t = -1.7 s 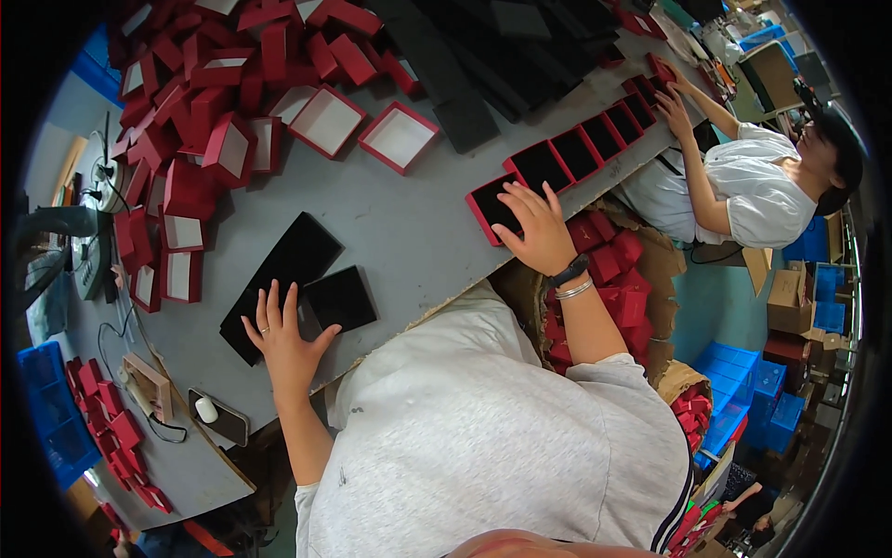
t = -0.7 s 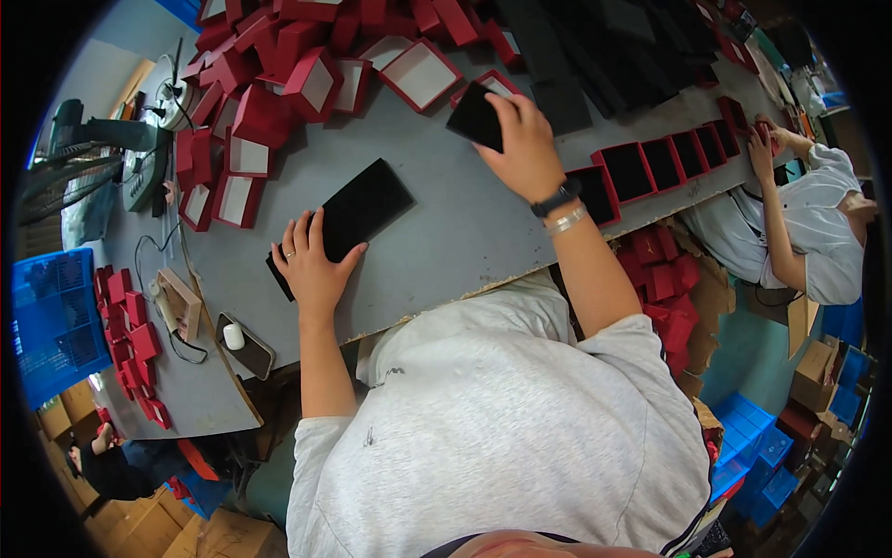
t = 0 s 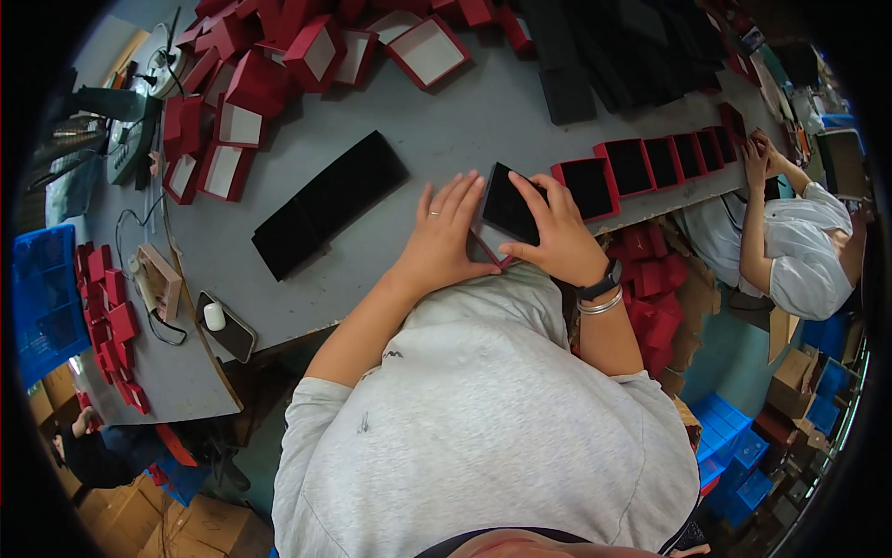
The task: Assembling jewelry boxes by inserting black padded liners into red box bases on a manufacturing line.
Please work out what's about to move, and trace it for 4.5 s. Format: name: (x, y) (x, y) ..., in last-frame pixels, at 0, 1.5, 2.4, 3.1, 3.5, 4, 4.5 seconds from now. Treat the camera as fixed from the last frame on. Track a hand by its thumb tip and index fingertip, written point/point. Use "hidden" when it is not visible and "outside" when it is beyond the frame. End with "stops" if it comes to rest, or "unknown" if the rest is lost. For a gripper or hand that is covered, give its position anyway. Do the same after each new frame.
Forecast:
red box base: (496, 240) (425, 252) (442, 250) (440, 243) (535, 202) (580, 174) (586, 177)
square black foam liner: (511, 205) (427, 249) (441, 249) (440, 240) (537, 201) (581, 172) (586, 176)
black velvet liner strip: (330, 204) (330, 204) (330, 204) (330, 204) (338, 200) (378, 217) (370, 226)
left hand: (493, 270)/(477, 177) (436, 284)/(389, 204) (439, 290)/(415, 222) (441, 284)/(408, 213) (381, 223)/(338, 161) (403, 248)/(373, 183) (426, 251)/(379, 178)
right hand: (498, 249)/(515, 173) (437, 291)/(411, 237) (475, 282)/(458, 245) (460, 277)/(445, 269) (547, 241)/(535, 225) (583, 212)/(572, 185) (426, 72)/(444, 51)

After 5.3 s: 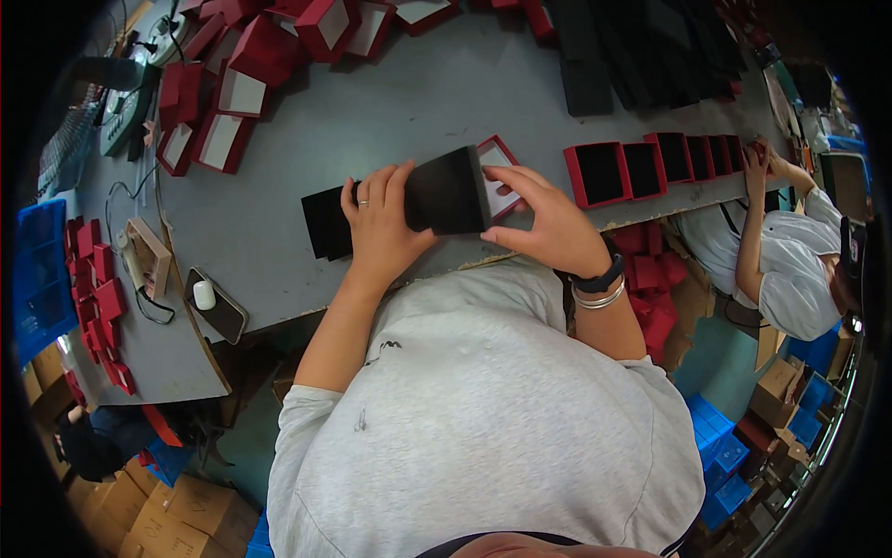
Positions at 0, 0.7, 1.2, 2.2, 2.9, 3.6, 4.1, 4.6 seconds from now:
red box base with black liner: (643, 169) (643, 169) (643, 169) (643, 169) (643, 169) (689, 169) (712, 161) (738, 160)
red box base: (598, 174) (598, 174) (598, 174) (598, 174) (598, 174) (643, 170) (670, 157) (677, 160)
square black foam liner: (599, 174) (599, 174) (599, 174) (599, 174) (599, 174) (644, 169) (670, 156) (678, 159)
red box base: (496, 176) (489, 204) (486, 187) (487, 186) (482, 185) (580, 177) (630, 172) (643, 175)
black velvet liner strip: (365, 212) (360, 212) (359, 212) (358, 209) (358, 209) (395, 203) (397, 202) (434, 202)
square black foam liner: (449, 191) (497, 183) (487, 177) (487, 183) (482, 180) (579, 174) (630, 170) (645, 174)
left hand: (440, 228)/(410, 163) (482, 245)/(453, 154) (484, 234)/(455, 155) (465, 232)/(452, 159) (460, 232)/(454, 161) (380, 241)/(368, 169) (386, 239)/(365, 172) (431, 234)/(400, 176)
right hand: (482, 243)/(494, 166) (513, 177)/(520, 152) (494, 185)/(506, 166) (476, 239)/(475, 194) (479, 221)/(469, 176) (556, 212)/(575, 175) (646, 206)/(642, 169) (558, 78)/(590, 53)

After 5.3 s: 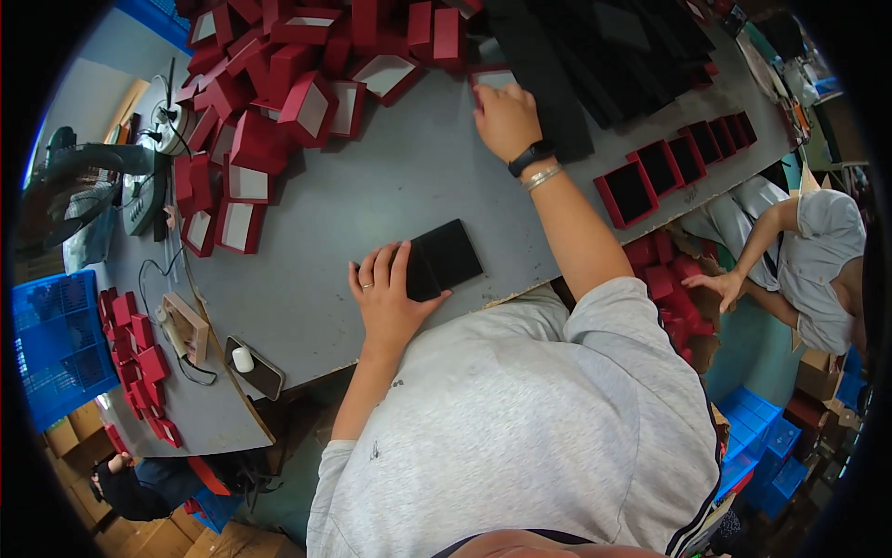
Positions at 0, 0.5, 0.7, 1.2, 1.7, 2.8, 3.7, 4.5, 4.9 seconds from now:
black velvet liner strip: (433, 261) (394, 256) (377, 265) stops
red box base: (492, 84) (505, 251) (506, 256) (545, 251) (591, 230) (593, 216) (583, 210) (586, 207) (590, 201)
long black foam liner strip: (546, 91) (531, 154) (531, 154) (532, 131) (549, 133) (497, 184) stops
square black foam liner: hidden hidden hidden (572, 184) (597, 197) (589, 204) (580, 209) (582, 209) (586, 200)
left hand: (443, 293)/(405, 242) (418, 292)/(374, 240) (488, 313)/(482, 262) (529, 295)/(519, 279) (572, 250)/(567, 222) (589, 240)/(569, 172) (584, 244)/(572, 185) (582, 246)/(569, 179) (550, 248)/(540, 183)
right hand: (478, 109)/(475, 90) (505, 307)/(498, 286) (554, 245)/(570, 210) (577, 178)/(591, 140) (607, 189)/(619, 152) (603, 234)/(593, 227) (580, 228)/(589, 191) (585, 250)/(582, 228) (585, 237)/(581, 211)

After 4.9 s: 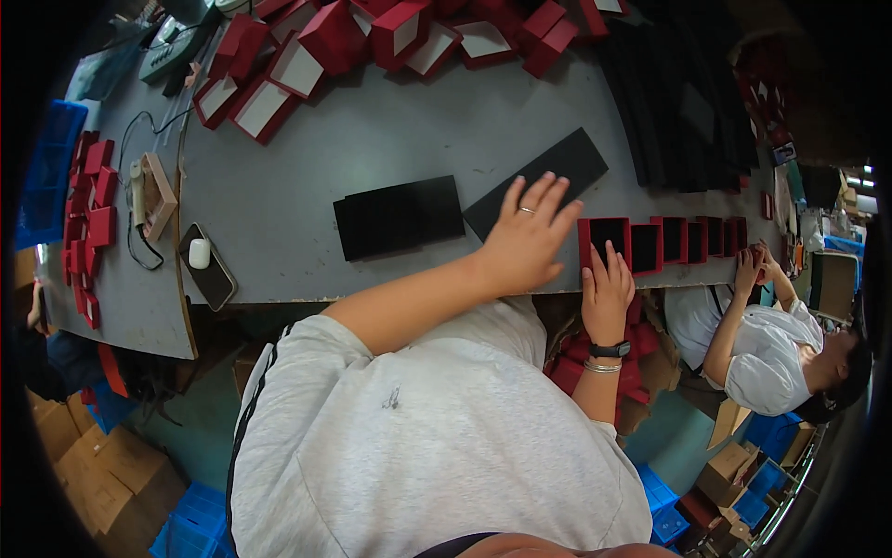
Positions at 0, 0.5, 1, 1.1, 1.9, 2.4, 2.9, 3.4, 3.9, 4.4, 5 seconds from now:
red box base: (605, 241) (629, 241) stops
long black foam liner strip: (544, 181) (523, 208) (537, 226) (546, 216) (360, 171) (378, 162) (374, 158) (365, 153) (323, 153) (317, 169) (334, 213)
square black foam liner: (606, 239) (631, 243) stops
red box base: (551, 47) (551, 47) (563, 67) (634, 108) (593, 241) (591, 250) stops
red box base: (542, 25) (542, 25) (542, 25) (542, 25) (542, 25) (539, 16) (523, 238) (537, 236) stops
red box base: (485, 42) (485, 42) (485, 42) (485, 42) (485, 42) (485, 42) (485, 42) (479, 42) (452, 205) (463, 230) (467, 240)
left hand: (557, 266)/(577, 205) (477, 243)/(476, 195) (474, 248)/(509, 232) (458, 241)/(482, 227) (279, 195)/(272, 173) (335, 194)/(323, 167) (329, 184)/(318, 160) (330, 184)/(313, 163) (329, 206)/(284, 170) (318, 241)/(274, 179) (323, 268)/(265, 215)
right hand: (585, 271)/(591, 247) (570, 126)/(588, 106) (547, 91)/(558, 90) (613, 151)/(621, 140) (584, 245)/(586, 214) (520, 32)/(525, 41) (475, 274)/(493, 269) (478, 64)/(482, 38) (428, 245)/(427, 241) (449, 269)/(444, 252) (440, 253)/(450, 201)

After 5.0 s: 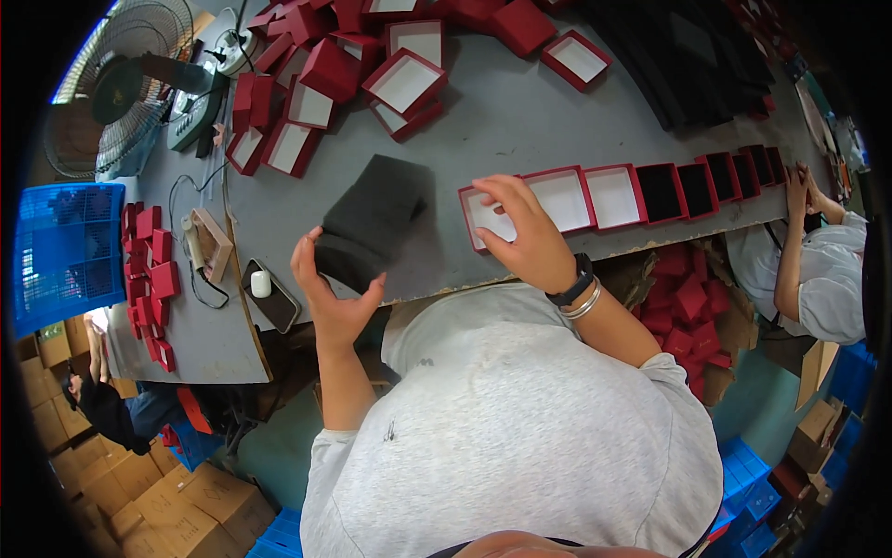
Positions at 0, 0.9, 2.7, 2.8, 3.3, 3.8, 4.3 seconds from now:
long black foam liner strip: (371, 220) (416, 246) (421, 245) (431, 246) (527, 238) (519, 217) (508, 231)
red box base: (489, 215) (503, 193) stops
square black foam liner: hidden hidden (611, 202) (611, 200) (619, 184) stops
left hand: (373, 273)/(307, 233) (390, 308)/(382, 309) (377, 257)/(360, 229) (388, 250)/(369, 226) (497, 267)/(522, 251) (498, 268)/(505, 232) (488, 269)/(498, 198)
right hand: (478, 238)/(473, 186) (452, 265)/(423, 247) (632, 189)/(634, 168) (636, 188)/(642, 167) (579, 241)/(567, 196) (590, 208)/(565, 184) (553, 261)/(522, 203)

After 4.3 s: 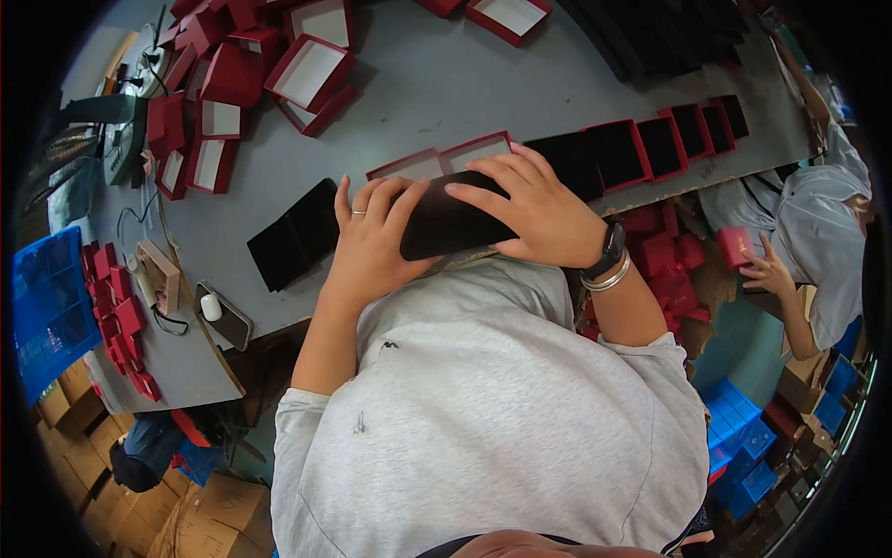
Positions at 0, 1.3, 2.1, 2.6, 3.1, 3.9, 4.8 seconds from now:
long black foam liner strip: (443, 216) (380, 202) (410, 190) stops
red box base: (477, 153) (477, 153) (477, 153) (475, 177) (474, 175) (458, 187) (459, 191)
red box base: (404, 169) (404, 169) (404, 169) (416, 195) stops
left hand: (428, 259)/(425, 183) (360, 228)/(384, 209) (423, 239)/(397, 161) (414, 238)/(405, 176) (390, 257)/(399, 241) (415, 234)/(397, 181) (416, 235)/(405, 199)
right hand: (498, 242)/(451, 187) (520, 187)/(479, 165) (500, 221)/(460, 173) (474, 243)/(466, 166) (483, 253)/(475, 195) (486, 244)/(480, 191) (473, 242)/(461, 196)

